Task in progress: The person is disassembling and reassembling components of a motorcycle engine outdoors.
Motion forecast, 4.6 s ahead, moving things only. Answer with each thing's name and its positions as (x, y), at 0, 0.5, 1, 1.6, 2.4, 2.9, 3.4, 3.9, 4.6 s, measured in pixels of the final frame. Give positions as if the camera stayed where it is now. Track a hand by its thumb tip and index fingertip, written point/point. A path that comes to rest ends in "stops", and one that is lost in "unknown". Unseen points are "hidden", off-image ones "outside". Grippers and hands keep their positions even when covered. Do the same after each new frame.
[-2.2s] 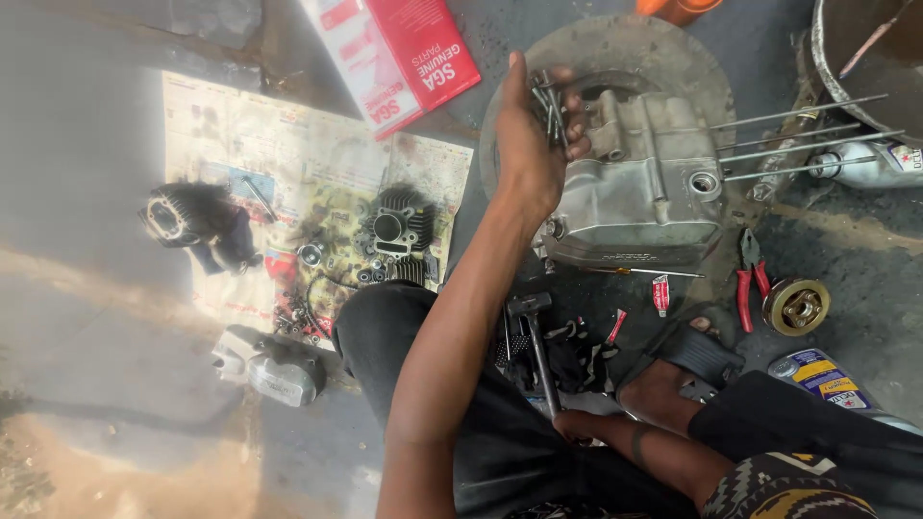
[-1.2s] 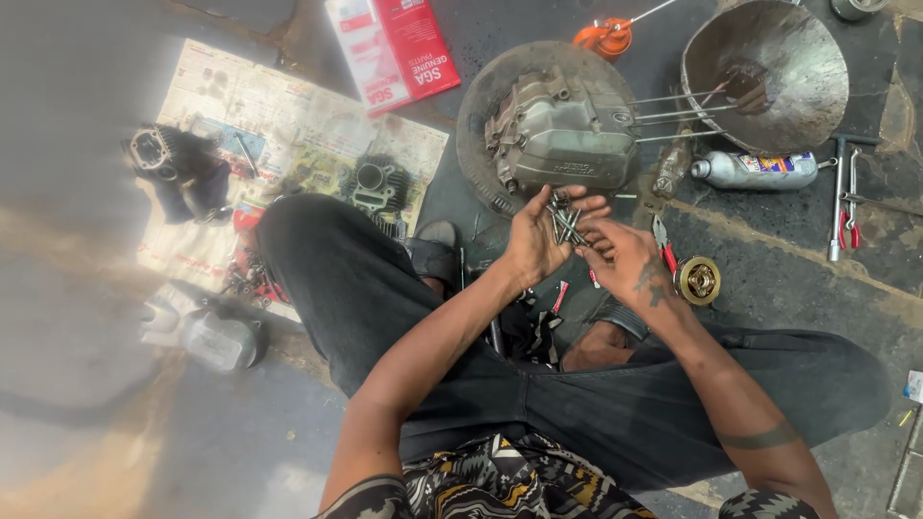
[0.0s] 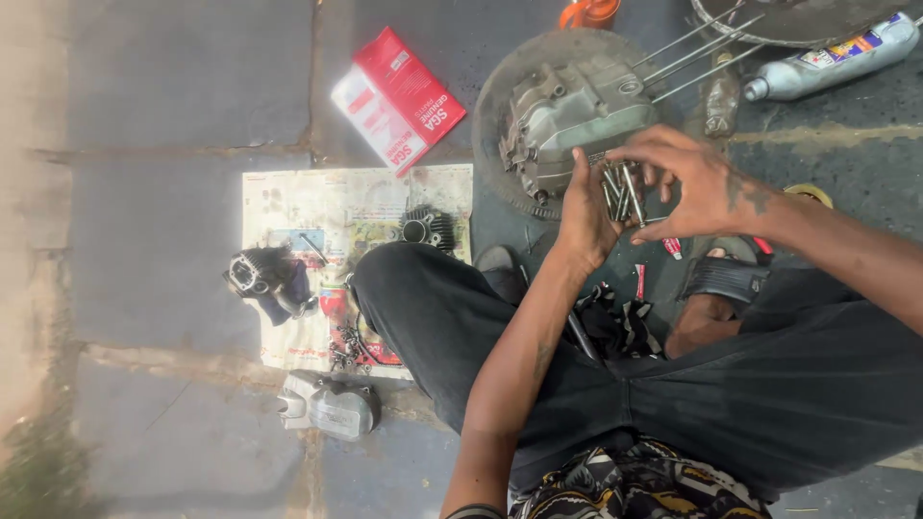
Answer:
bunch of steel bolts: (616, 195) (622, 176) (627, 185) (630, 174) (629, 183) stops
long steel bolt: (635, 198) (657, 185) (657, 189) (653, 180) (689, 135) (694, 139) (694, 135) (677, 139) (690, 134)
left hand: (573, 150)/(627, 156) (656, 159)/(657, 176) (660, 186)/(657, 199) (659, 174)/(654, 194) (669, 177)/(677, 179) (667, 180)/(675, 185) (658, 172)/(669, 176) (669, 178)/(644, 157) (662, 163)/(672, 178)
right hand: (636, 247)/(603, 162) (648, 224)/(654, 139) (651, 233)/(646, 153) (657, 228)/(644, 145) (702, 128)/(711, 107) (725, 116)/(715, 93) (730, 114)/(721, 96) (723, 116)/(710, 107) (730, 115)/(713, 109)

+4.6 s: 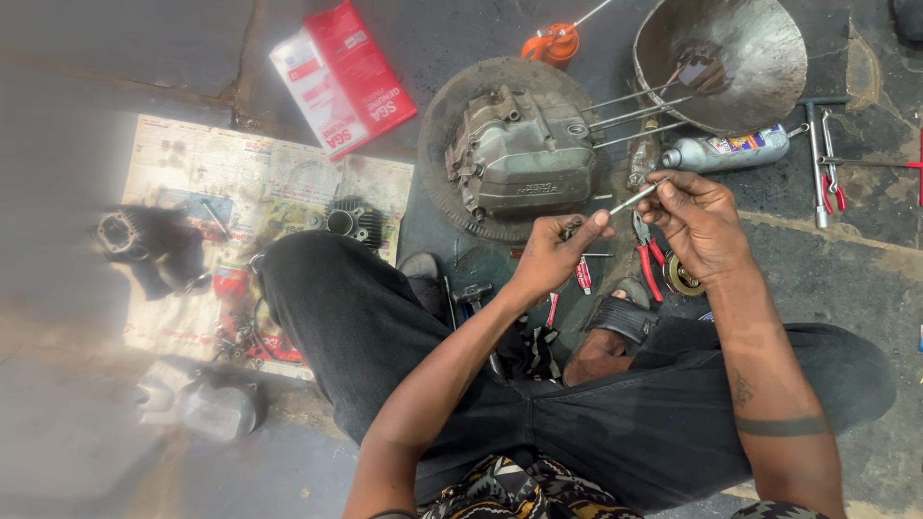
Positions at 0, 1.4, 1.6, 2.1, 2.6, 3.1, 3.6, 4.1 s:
bunch of steel bolts: (570, 229) (578, 243) (565, 234) (574, 245) (581, 248) (577, 237) (571, 234) (551, 224)
long steel bolt: (632, 199) (619, 215) (629, 213) (617, 211) (612, 213) (621, 203) (619, 198) (579, 199)
left hand: (604, 220)/(610, 236) (609, 239)/(590, 228) (606, 225)/(586, 215) (601, 236)/(587, 224) (595, 238)/(584, 231) (613, 236)/(593, 231) (609, 241)/(592, 235) (593, 237)/(573, 224)
right hand: (667, 189)/(654, 180) (653, 203)/(644, 192) (654, 206)/(643, 193) (650, 198)/(639, 187) (642, 201)/(633, 192) (631, 205)/(617, 202) (620, 206)/(622, 192) (595, 237)/(589, 215)

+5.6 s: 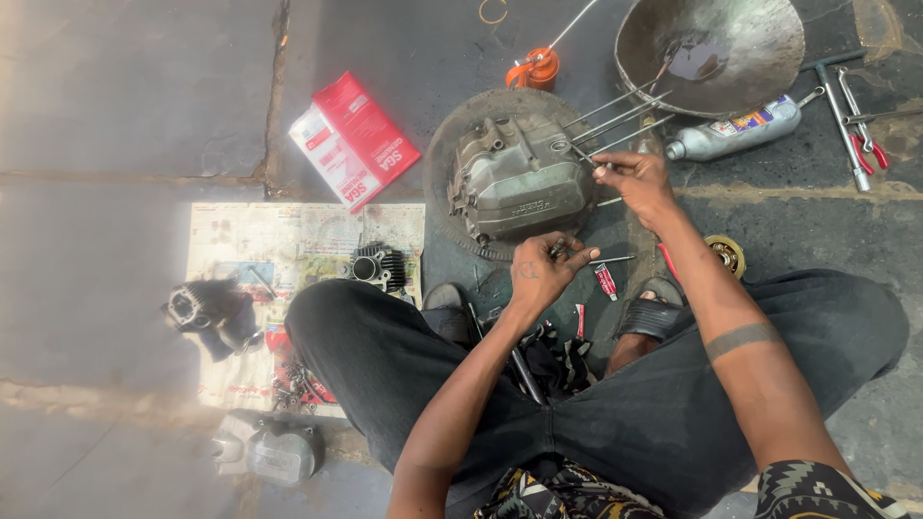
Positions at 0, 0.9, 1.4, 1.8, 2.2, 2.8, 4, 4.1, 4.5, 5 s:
bunch of steel bolts: (558, 252) (564, 263) (550, 263) (533, 247) (541, 243) (542, 229) (543, 249) (544, 249) (537, 249) (534, 252)
long steel bolt: hidden hidden hidden hidden hidden hidden (560, 156) (553, 158) (540, 165) (533, 163)
left hand: (596, 256)/(578, 253) (601, 267)/(581, 266) (538, 218)/(562, 237) (508, 214)/(547, 220) (512, 210)/(554, 215) (509, 200)/(549, 192) (499, 210)/(560, 213) (500, 210)/(559, 213) (496, 213)/(547, 217) (503, 213)/(541, 223)
right hand: (596, 174)/(594, 159) (589, 157)/(591, 147) (607, 163)/(603, 143) (613, 166)/(611, 153) (601, 162)/(597, 153) (555, 262)/(541, 220) (575, 160)/(578, 145) (567, 163)/(569, 148) (548, 179)/(551, 169) (535, 182)/(544, 177)

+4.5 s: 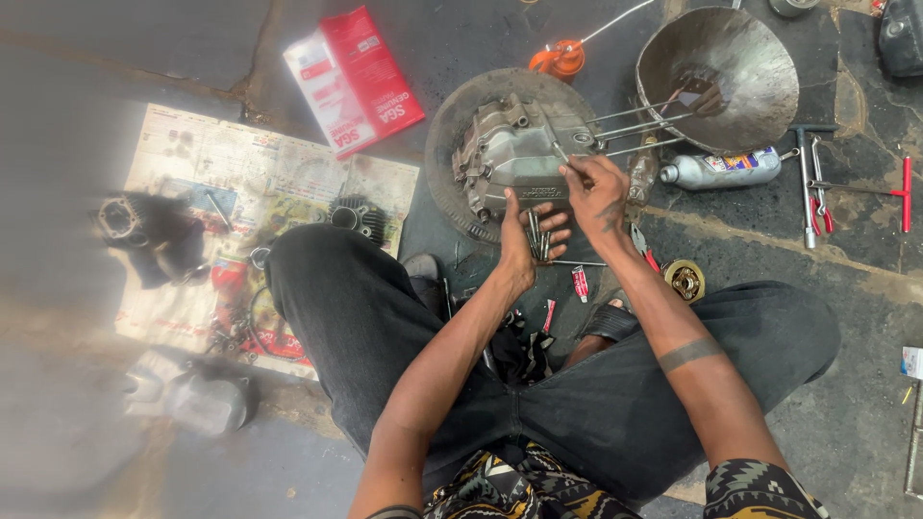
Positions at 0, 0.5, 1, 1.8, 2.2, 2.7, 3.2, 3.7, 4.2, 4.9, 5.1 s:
bunch of steel bolts: (537, 236) (534, 238) (534, 241) (542, 239) (559, 240) (552, 245) (541, 226) (533, 226) (528, 226) (508, 235) (501, 236)
long steel bolt: hidden hidden hidden hidden hidden (570, 222) (553, 205) (496, 170) (495, 184) (592, 172) (589, 173)
left hand: (505, 192)/(551, 207) (512, 194)/(546, 212) (518, 197)/(545, 216) (515, 192)/(557, 205) (528, 186)/(581, 218) (534, 194)/(574, 216) (503, 181)/(551, 191) (490, 195)/(536, 199) (487, 192)/(534, 199) (473, 198)/(512, 206) (471, 196)/(508, 208)
right hand: (566, 169)/(570, 159) (554, 168)/(563, 166) (546, 161)/(560, 161) (560, 156)/(565, 150) (568, 221)/(558, 203) (581, 222)/(577, 210) (576, 206)/(569, 193) (510, 185)/(503, 175) (507, 186)/(498, 177) (599, 186)/(600, 179) (596, 187)/(597, 181)

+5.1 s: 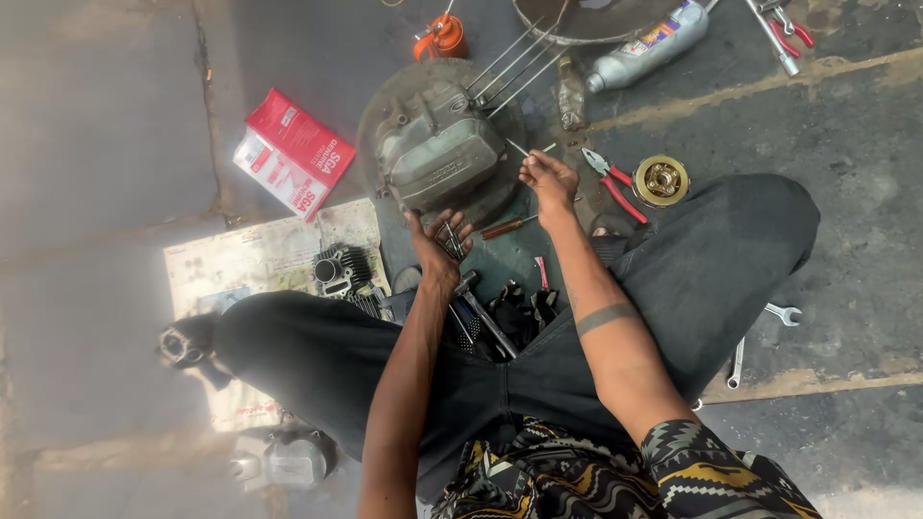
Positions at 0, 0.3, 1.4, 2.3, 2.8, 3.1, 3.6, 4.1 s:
long steel bolt: hidden hidden hidden hidden (379, 170) (387, 157) (394, 166) (399, 172)
right hand: (530, 160)/(531, 152) (540, 160)/(540, 154) (532, 120)/(531, 124) (458, 229)/(453, 221) (389, 170)/(383, 162) (392, 157)/(391, 149) (389, 163)/(391, 155) (392, 165)/(390, 158)

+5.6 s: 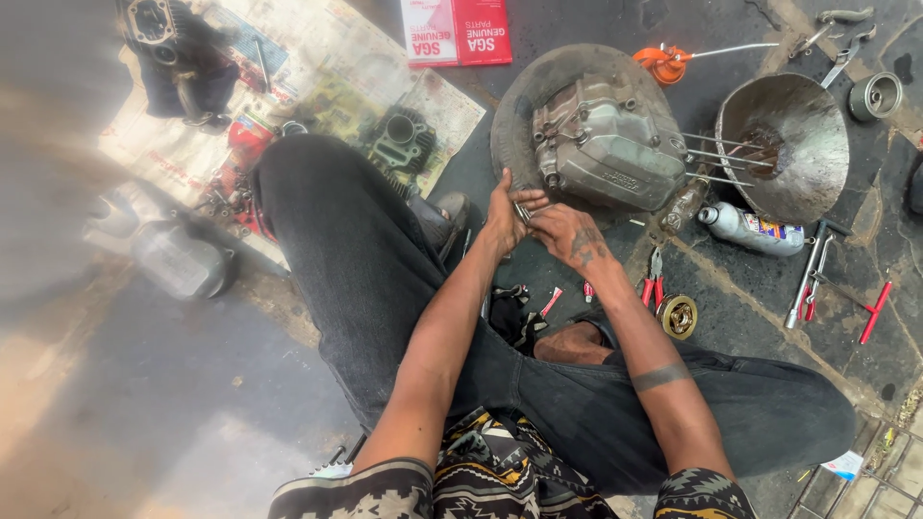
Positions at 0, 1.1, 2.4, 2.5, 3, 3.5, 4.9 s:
left hand: (504, 171)/(542, 194) (505, 175)/(531, 204) (504, 188)/(521, 214) (508, 193)/(522, 219) (530, 221)/(524, 235) (546, 199)/(543, 216) (403, 438)/(400, 429)
right hand: (533, 240)/(531, 223) (548, 186)/(548, 179) (541, 248)/(550, 240) (502, 318)/(520, 288) (521, 301)/(514, 294) (530, 247)/(530, 233) (557, 196)/(562, 197)

